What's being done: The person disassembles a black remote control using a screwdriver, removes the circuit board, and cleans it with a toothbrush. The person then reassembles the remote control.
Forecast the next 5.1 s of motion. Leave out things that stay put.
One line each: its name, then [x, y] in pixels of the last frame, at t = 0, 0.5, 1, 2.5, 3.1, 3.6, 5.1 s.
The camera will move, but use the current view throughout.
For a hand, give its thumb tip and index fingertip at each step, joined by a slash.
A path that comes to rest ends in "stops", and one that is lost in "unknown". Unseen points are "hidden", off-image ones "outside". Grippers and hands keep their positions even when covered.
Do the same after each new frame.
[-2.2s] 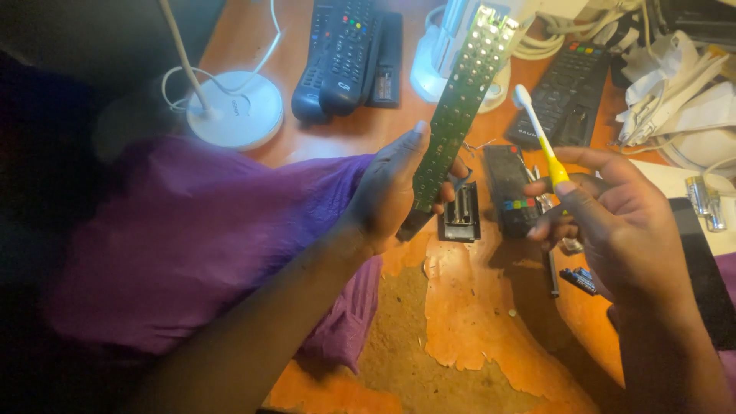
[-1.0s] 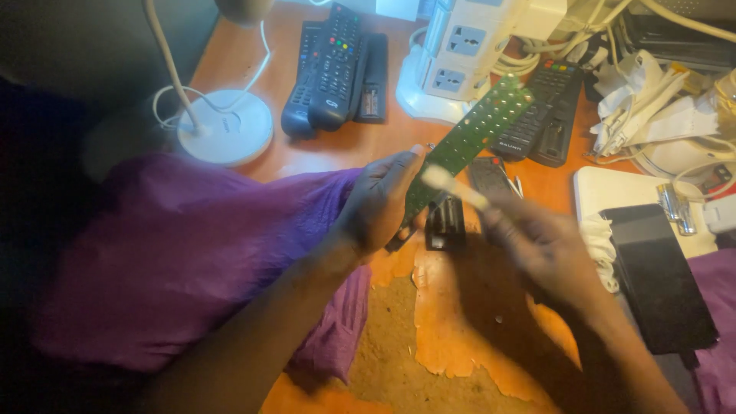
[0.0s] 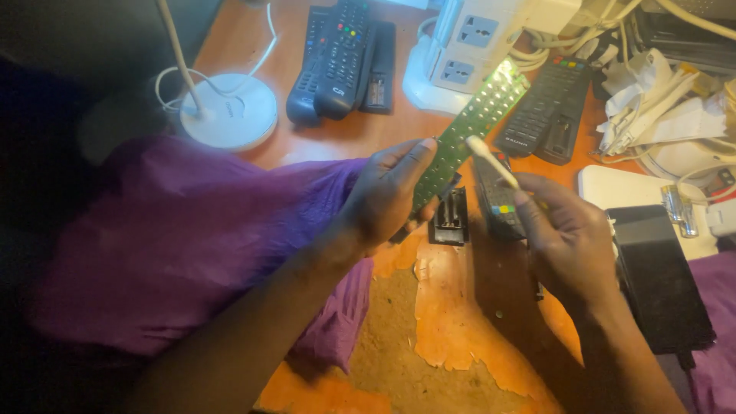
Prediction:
green circuit board: [467, 135] [474, 161] [474, 139] [410, 107] [422, 113] [443, 129] [459, 123]
yellow and white toothbrush: [512, 181] [495, 188] [458, 231] [473, 228] [475, 240] [511, 201] [516, 196]
left hand: [431, 141]/[451, 163] [435, 143]/[474, 191] [424, 129]/[456, 175] [389, 115]/[435, 106] [409, 130]/[450, 121] [441, 152]/[464, 165] [459, 159]/[482, 150]
right hand: [523, 200]/[510, 184] [503, 210]/[495, 190] [463, 242]/[451, 229] [483, 239]/[485, 255] [484, 263]/[488, 259] [473, 221]/[465, 248] [474, 215]/[464, 258]

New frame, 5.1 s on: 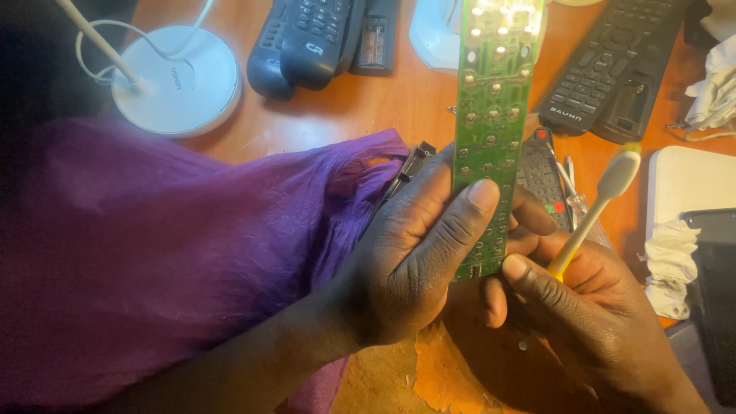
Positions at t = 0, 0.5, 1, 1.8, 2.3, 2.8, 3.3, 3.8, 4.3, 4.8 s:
green circuit board: [492, 115] [533, 117] [503, 123] [439, 120] [443, 118] [443, 119] [469, 116] [471, 119] [469, 118] [490, 112]
yellow and white toothbrush: [578, 236] [577, 231] [536, 246] [513, 250] [511, 253] [523, 251] [531, 245] [530, 244] [529, 238] [538, 228]
left hand: [490, 192]/[529, 160] [500, 220]/[556, 204] [462, 179]/[515, 198] [389, 121]/[507, 155] [400, 118]/[499, 169] [406, 122]/[497, 160] [471, 176]/[460, 177] [475, 180]/[467, 178] [474, 188]/[463, 177] [495, 240]/[483, 160]
right hand: [509, 263]/[488, 318] [510, 260]/[487, 303] [495, 282]/[473, 279] [522, 266]/[514, 300] [524, 269]/[521, 313] [512, 270]/[509, 289] [494, 270]/[488, 268] [490, 269]/[491, 280] [502, 265]/[501, 271] [509, 253]/[510, 257]

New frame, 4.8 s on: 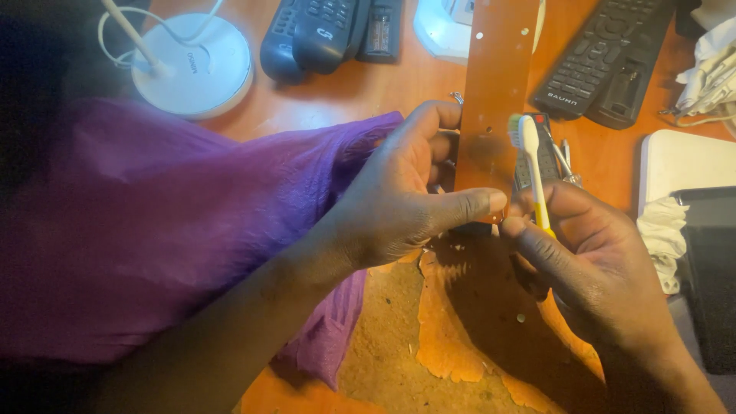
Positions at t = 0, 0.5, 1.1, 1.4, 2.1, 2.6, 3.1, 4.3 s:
green circuit board: [495, 86] [450, 105] [418, 108] [424, 105] [473, 111] [475, 109] [475, 108] [523, 87]
yellow and white toothbrush: [539, 198] [539, 201] [549, 217] [548, 211] [549, 201] [544, 196] [543, 195] [563, 171]
left hand: [499, 201]/[488, 132] [466, 212]/[502, 132] [485, 240]/[537, 143] [480, 248]/[546, 140] [486, 224]/[532, 119] [476, 209]/[515, 121] [465, 214]/[515, 120] [515, 203]/[509, 189]
right hand: [512, 222]/[513, 227] [496, 231]/[506, 235] [504, 248]/[508, 234] [514, 252]/[512, 233] [497, 253]/[496, 201] [494, 246]/[514, 244] [492, 246]/[513, 247] [547, 190]/[527, 226]

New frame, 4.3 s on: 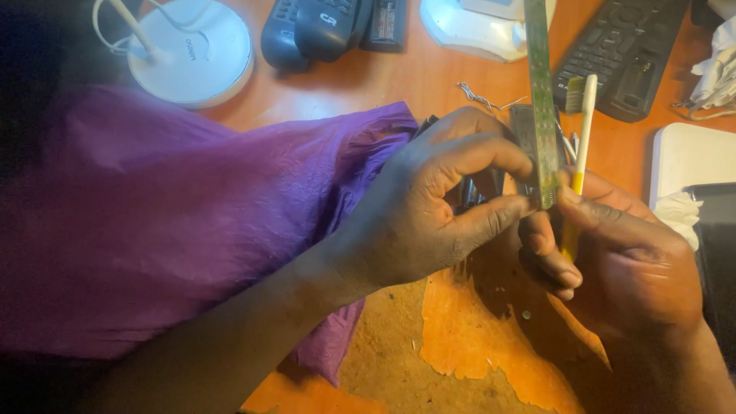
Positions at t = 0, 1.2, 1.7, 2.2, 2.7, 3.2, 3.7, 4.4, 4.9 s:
green circuit board: [541, 80] [545, 86] [541, 88] [519, 97] [488, 101] [528, 94] [470, 97] [493, 161] [506, 168]
yellow and white toothbrush: [580, 169] [581, 171] [580, 171] [574, 174] [548, 185] [568, 173] [492, 215] [602, 146] [653, 125]
left hand: [529, 202]/[524, 188] [521, 192]/[520, 194] [517, 196]/[514, 196] [527, 197]/[529, 201] [527, 198]/[517, 206] [504, 180]/[515, 165] [448, 86]/[521, 88] [514, 143]/[494, 190] [507, 139]/[500, 194]
right hand: [563, 189]/[541, 226] [564, 200]/[535, 216] [561, 201]/[536, 219] [562, 198]/[536, 225] [540, 219]/[535, 250] [555, 195]/[529, 203] [501, 225]/[480, 240] [608, 144]/[599, 207] [653, 121]/[637, 178]

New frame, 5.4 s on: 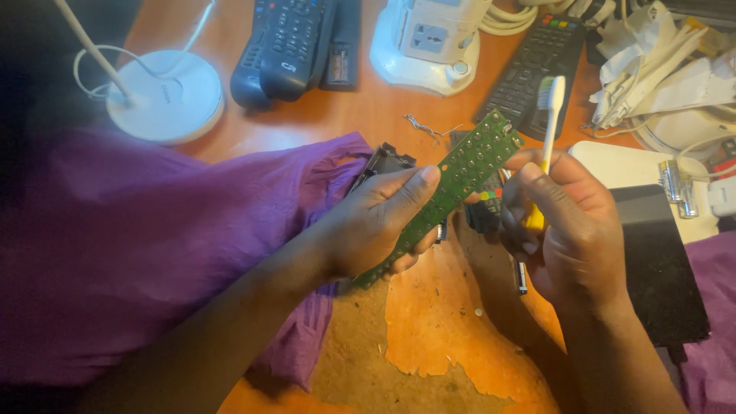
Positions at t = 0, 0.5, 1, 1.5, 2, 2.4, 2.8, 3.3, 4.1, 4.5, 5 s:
green circuit board: [435, 201] [441, 207] [442, 212] [439, 215] [396, 270] [380, 271] [378, 276] [388, 275] [390, 282] [391, 283] [382, 283]
yellow and white toothbrush: [546, 156] [573, 149] [568, 146] [565, 152] [501, 176] [486, 184] [487, 189] [489, 187] [488, 188] [487, 189] [479, 193]
left hand: [434, 169]/[472, 203] [444, 184]/[454, 225] [440, 184]/[474, 222] [439, 188]/[466, 230] [451, 215]/[450, 234] [444, 226]/[452, 250] [452, 218]/[442, 258] [437, 221]/[450, 249] [438, 219]/[444, 249] [438, 218]/[446, 248] [439, 225]/[451, 255]
right hand: [528, 169]/[514, 167] [534, 164]/[530, 176] [541, 161]/[531, 179] [530, 166]/[527, 188] [482, 195]/[477, 215] [466, 209]/[462, 242] [470, 214]/[450, 224] [469, 220]/[459, 215] [473, 214]/[461, 217] [474, 214]/[460, 217] [464, 224]/[464, 225]

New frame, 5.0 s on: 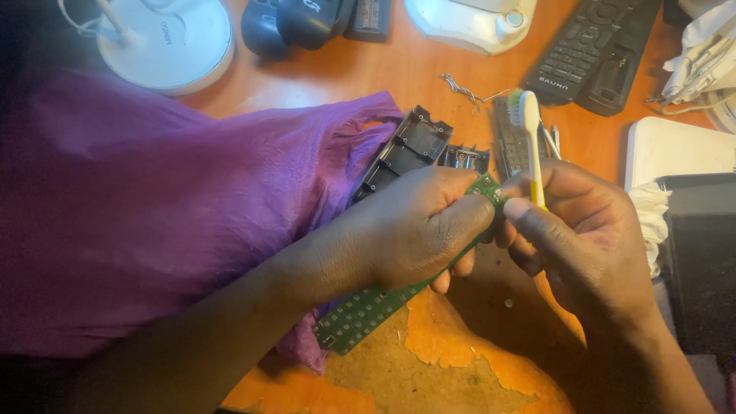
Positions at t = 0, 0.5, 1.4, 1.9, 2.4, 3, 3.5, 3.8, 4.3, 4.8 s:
left hand: [487, 206]/[496, 242] [493, 214]/[491, 236] [491, 204]/[479, 238] [492, 208]/[477, 244] [504, 200]/[487, 242] [502, 193]/[493, 246] [489, 210]/[483, 235] [495, 214]/[490, 251] [508, 189]/[489, 247] [498, 195]/[486, 242]
right hand: [512, 206]/[511, 206] [507, 206]/[513, 207] [505, 208]/[505, 204] [504, 206]/[506, 210] [505, 208]/[508, 207] [502, 209]/[506, 206] [503, 209]/[509, 206] [505, 210]/[511, 210] [523, 195]/[513, 207] [520, 193]/[510, 205]

